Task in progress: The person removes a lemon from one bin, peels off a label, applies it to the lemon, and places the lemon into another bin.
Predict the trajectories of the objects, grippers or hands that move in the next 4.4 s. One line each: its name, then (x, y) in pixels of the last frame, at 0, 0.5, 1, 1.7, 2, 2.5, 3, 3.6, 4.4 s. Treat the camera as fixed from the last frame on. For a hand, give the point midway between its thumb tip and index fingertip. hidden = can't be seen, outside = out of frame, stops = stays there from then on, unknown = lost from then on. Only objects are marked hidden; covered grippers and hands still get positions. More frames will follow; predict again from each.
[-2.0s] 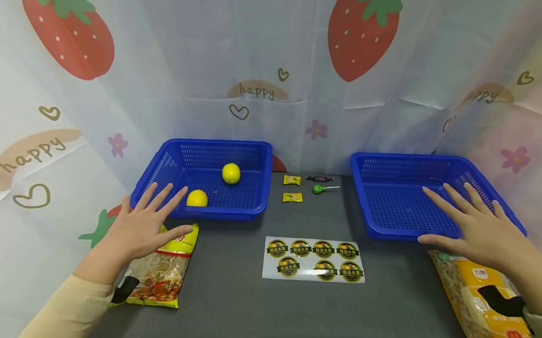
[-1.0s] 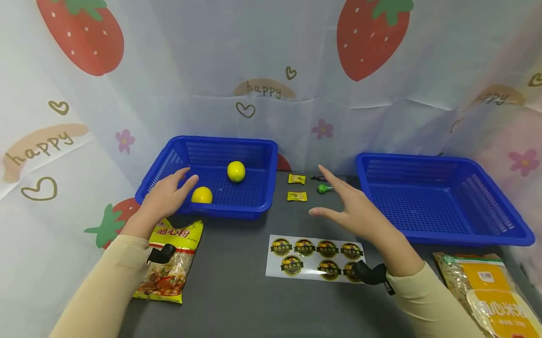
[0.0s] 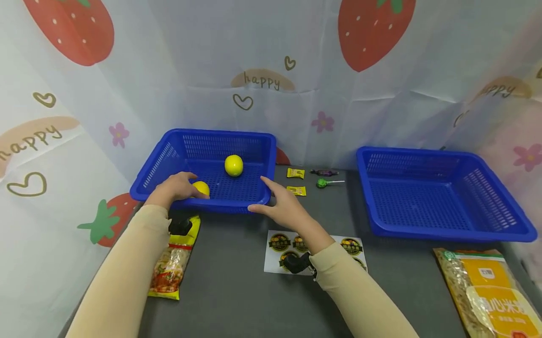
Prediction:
yellow lemon: (201, 190) (193, 181) (200, 172) (232, 191) (256, 202) (290, 209) (311, 210) stops
left hand: (205, 185) (196, 181) (206, 166) (229, 186) (250, 196) (280, 205) (299, 207) (299, 204) (299, 209)
right hand: (253, 190) (253, 190) (254, 191) (263, 190) (268, 196) (291, 204) (309, 206) stops

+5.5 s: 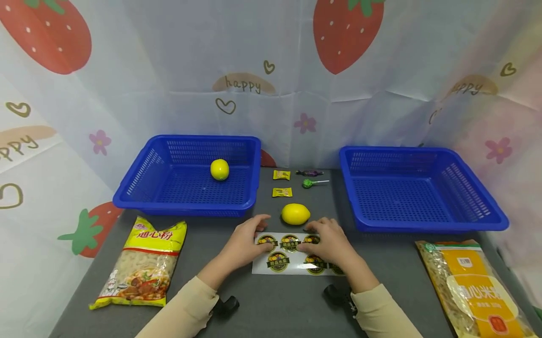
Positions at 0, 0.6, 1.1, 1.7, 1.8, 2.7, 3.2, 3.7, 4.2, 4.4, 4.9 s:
yellow lemon: (296, 214) (296, 214) (296, 214) (296, 214) (296, 214) (296, 214) (292, 214) (296, 221) (292, 229) stops
round black and gold sticker: (267, 243) (272, 237) (273, 237) (273, 245) (274, 246) (266, 237) (268, 236) (272, 234) (276, 230) stops
left hand: (269, 226) (268, 230) (271, 231) (265, 237) (266, 238) (263, 230) (268, 227) (272, 224) (276, 220) stops
right hand: (296, 234) (303, 237) (305, 237) (301, 238) (301, 238) (298, 226) (284, 210) (289, 209) (286, 215) stops

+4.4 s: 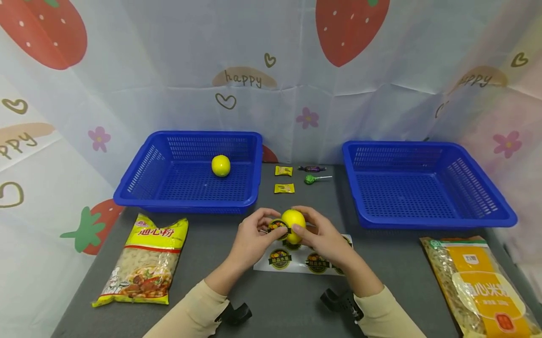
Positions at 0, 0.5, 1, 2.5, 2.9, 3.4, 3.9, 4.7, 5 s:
round black and gold sticker: (279, 228) (279, 229) (280, 228) (288, 231) (292, 231) (297, 225) (293, 225) (295, 230) (298, 234)
left hand: (280, 218) (279, 220) (280, 217) (285, 220) (285, 221) (283, 218) (285, 218) (291, 220) (293, 224)
right hand: (286, 213) (287, 212) (288, 213) (291, 218) (294, 217) (299, 214) (296, 211) (297, 215) (337, 198)

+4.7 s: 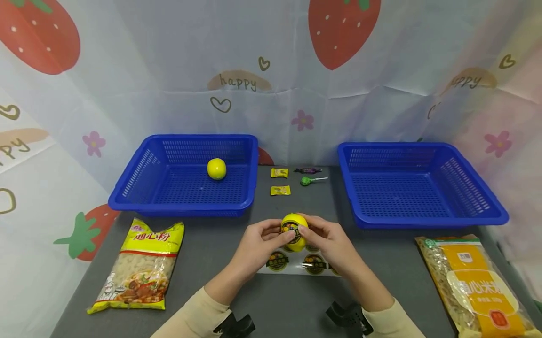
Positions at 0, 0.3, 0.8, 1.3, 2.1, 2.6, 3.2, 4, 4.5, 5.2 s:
yellow lemon: (295, 232) (293, 237) (291, 237) (289, 237) (301, 229) (330, 221) (353, 203) (414, 182) stops
round black and gold sticker: (291, 232) (295, 236) (294, 238) (294, 233) (304, 225) (334, 217) (361, 199) (380, 212) (380, 212) hidden
left hand: (287, 221) (290, 226) (289, 226) (288, 221) (300, 219) (326, 211) (349, 201) (359, 196) (359, 202) (348, 205)
right hand: (293, 216) (332, 199) (394, 184) (433, 182) (465, 203) (467, 204) (465, 204) (467, 205) (466, 205) (458, 196)

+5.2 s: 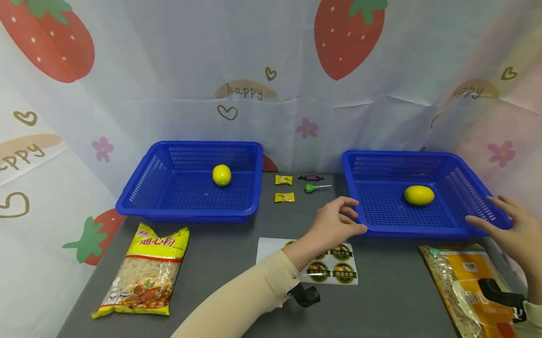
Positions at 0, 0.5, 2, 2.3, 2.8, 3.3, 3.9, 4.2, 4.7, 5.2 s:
yellow lemon: (222, 175) (222, 175) (222, 175) (222, 175) (222, 175) (222, 175) (218, 169) (212, 166) (212, 178) (224, 193)
left hand: (353, 212) (321, 207) (216, 141) (212, 140) (222, 161) (225, 172) (222, 164) (216, 161) (211, 172) (223, 182)
right hand: (463, 204) (423, 200) (263, 191) (250, 190) stops

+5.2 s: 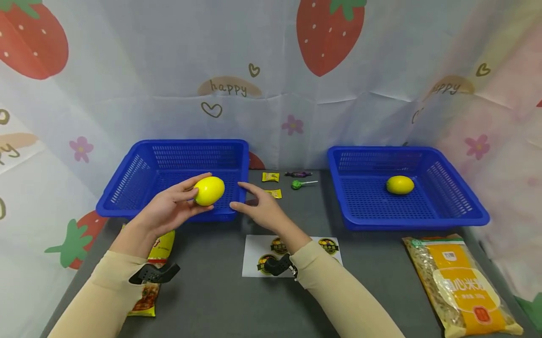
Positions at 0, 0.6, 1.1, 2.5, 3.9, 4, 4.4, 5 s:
yellow lemon: (208, 191) (244, 206) (273, 208) (287, 215) (286, 210) stops
left hand: (208, 180) (235, 197) (262, 202) (275, 209) (274, 208) (272, 209) (267, 218) (266, 244)
right hand: (235, 190) (249, 197) (274, 203) (284, 207) (285, 205) (287, 205) (293, 221) (296, 234)

